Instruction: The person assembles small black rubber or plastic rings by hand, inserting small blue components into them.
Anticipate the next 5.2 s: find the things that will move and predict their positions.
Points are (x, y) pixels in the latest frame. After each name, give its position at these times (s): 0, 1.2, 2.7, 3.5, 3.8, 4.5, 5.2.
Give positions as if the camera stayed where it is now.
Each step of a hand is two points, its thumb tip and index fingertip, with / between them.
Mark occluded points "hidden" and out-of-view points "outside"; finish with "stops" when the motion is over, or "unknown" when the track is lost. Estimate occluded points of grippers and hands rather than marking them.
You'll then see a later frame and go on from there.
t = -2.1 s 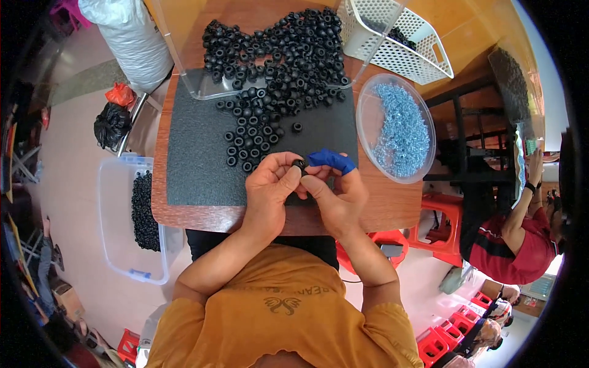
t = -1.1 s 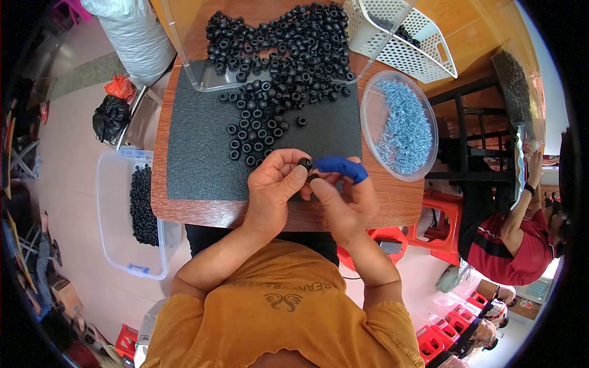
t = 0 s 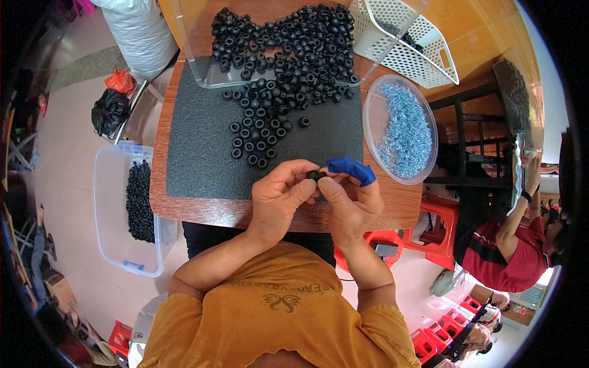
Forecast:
black rubber ring: (314, 176) (315, 180) (317, 184) (318, 179) (320, 181) (362, 147) (401, 114)
left hand: (313, 182)/(315, 166) (314, 187)/(317, 171) (314, 183)/(316, 184) (311, 171)/(314, 175) (308, 175)/(318, 186) (305, 175)/(315, 188) (309, 169)/(313, 160)
right hand: (325, 181)/(340, 161) (326, 184)/(333, 173) (324, 193)/(329, 183) (311, 189)/(325, 181) (317, 187)/(331, 179) (312, 195)/(327, 198) (387, 113)/(403, 124)

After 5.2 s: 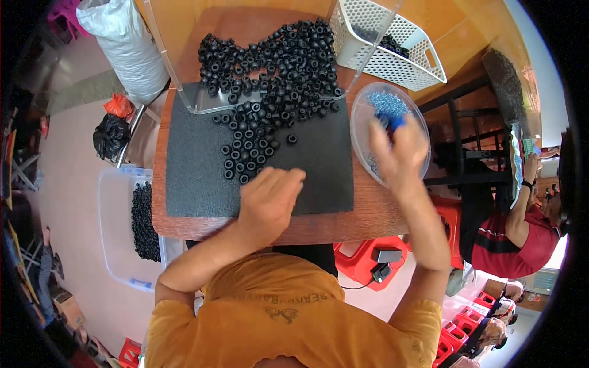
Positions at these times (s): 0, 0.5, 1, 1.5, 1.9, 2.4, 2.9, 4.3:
black rubber ring: (292, 139) (298, 157) (304, 175) (310, 193) (309, 189) (305, 191) (313, 196) (304, 189)
left hand: (297, 184)/(300, 175) (296, 155)/(298, 153) (302, 170)/(305, 168) (311, 196)/(313, 186) (307, 192)/(311, 180) (304, 196)/(309, 165) (302, 197)/(318, 174) (305, 197)/(308, 182)
right hand: (369, 123)/(386, 131) (403, 39)/(418, 49) (372, 153)/(383, 154) (372, 136)/(380, 137) (367, 129)/(369, 128) (329, 187)/(333, 176) (320, 198)/(322, 186) (313, 188)/(315, 180)

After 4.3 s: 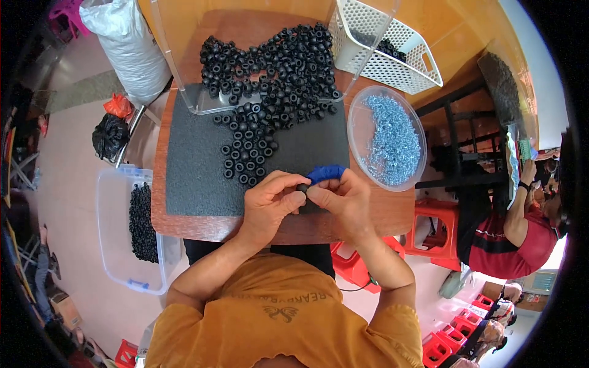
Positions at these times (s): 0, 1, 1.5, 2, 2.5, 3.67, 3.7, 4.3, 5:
left hand: (303, 196)/(307, 182) (295, 190)/(301, 181) (296, 197)/(301, 188) (294, 192)/(299, 182) (299, 185)/(300, 176) (297, 196)/(303, 183) (298, 198)/(303, 184) stops
right hand: (312, 188)/(314, 180) (311, 134)/(315, 131) (301, 160)/(307, 151) (311, 174)/(317, 161) (308, 197)/(310, 181) (318, 195)/(322, 181) (318, 195)/(322, 181) (315, 195)/(317, 182) (315, 196)/(315, 184)

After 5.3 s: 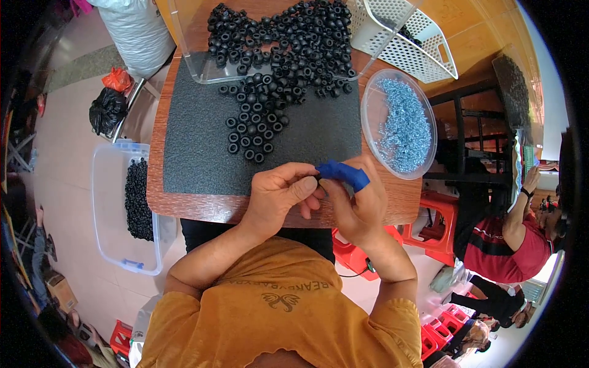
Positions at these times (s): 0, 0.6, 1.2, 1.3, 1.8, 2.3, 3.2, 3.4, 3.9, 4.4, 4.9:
black rubber ring: (317, 178) (314, 183) (314, 185) (315, 185) (315, 184) (315, 174) (316, 184) (316, 187) stops
left hand: (313, 179)/(319, 172) (308, 182)/(318, 173) (309, 179)/(318, 175) (310, 179)/(318, 176) (309, 179)/(313, 178) (310, 172)/(315, 175) (311, 186)/(315, 181) (312, 188)/(316, 185) (310, 191)/(311, 198) (306, 186)/(308, 198) (309, 181)/(311, 189)
right hand: (328, 181)/(329, 167) (328, 180)/(331, 169) (328, 179)/(330, 170) (328, 180)/(330, 170) (325, 191)/(335, 169) (309, 192)/(320, 169) (319, 193)/(333, 197) (318, 197)/(333, 197) (324, 206)/(334, 203) (317, 204)/(330, 199) (309, 196)/(329, 196)

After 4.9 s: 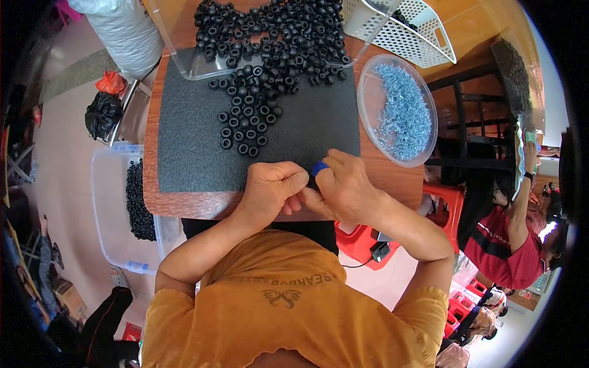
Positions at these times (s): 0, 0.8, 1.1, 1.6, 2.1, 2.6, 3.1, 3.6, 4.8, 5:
black rubber ring: (312, 181) (314, 167) hidden hidden hidden hidden hidden hidden hidden hidden
black rubber ring: hidden hidden hidden hidden (323, 116) (323, 116) (312, 127) (302, 139) (310, 163) (312, 169)
left hand: (307, 173)/(310, 181) (297, 158)/(306, 170) (286, 156)/(292, 150) (279, 95)/(296, 76) (287, 123)/(296, 114) (299, 132)/(308, 118) (321, 118)/(321, 118) (305, 148)/(308, 134) (311, 172)/(310, 150) (311, 177)/(310, 158)
right hand: (308, 188)/(328, 188) (306, 171)/(328, 173) (365, 109)/(385, 119) (406, 10)/(423, 19) (390, 101)/(396, 99) (367, 98)/(373, 95) (369, 99)/(370, 98) (372, 101)/(372, 94) (318, 166)/(323, 150) (318, 164)/(324, 153)

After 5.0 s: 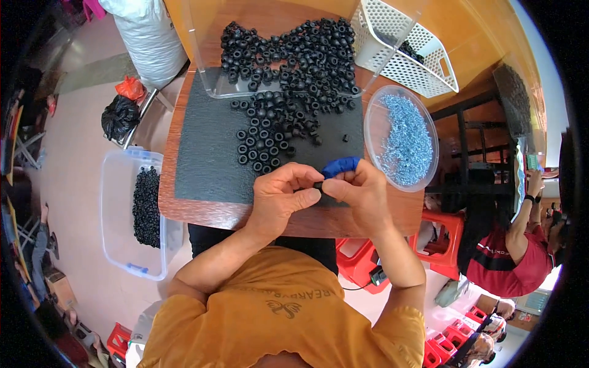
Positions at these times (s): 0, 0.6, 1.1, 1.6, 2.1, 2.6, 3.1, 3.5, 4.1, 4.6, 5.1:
black rubber ring: (318, 187) (313, 183) (315, 181) (309, 175) (309, 184) (306, 187) (313, 194) stops
small black plug: (346, 138) (346, 138) (335, 159) (322, 184) hidden hidden hidden hidden hidden hidden hidden
left hand: (317, 194)/(318, 177) (314, 190)/(317, 174) (314, 186)/(317, 172) (311, 181)/(312, 168) (316, 190)/(311, 174) (314, 197)/(305, 178) (320, 205)/(314, 185) (319, 204)/(321, 185) (317, 198)/(320, 183) stops
right hand: (325, 183)/(330, 174) (323, 180)/(327, 179) (345, 137)/(353, 139) (325, 192)/(334, 181) (321, 197)/(325, 185) (325, 196)/(328, 183) (328, 196)/(332, 183) (332, 193)/(340, 177) (334, 192)/(340, 176) (330, 191)/(338, 176) (329, 190)/(337, 177)

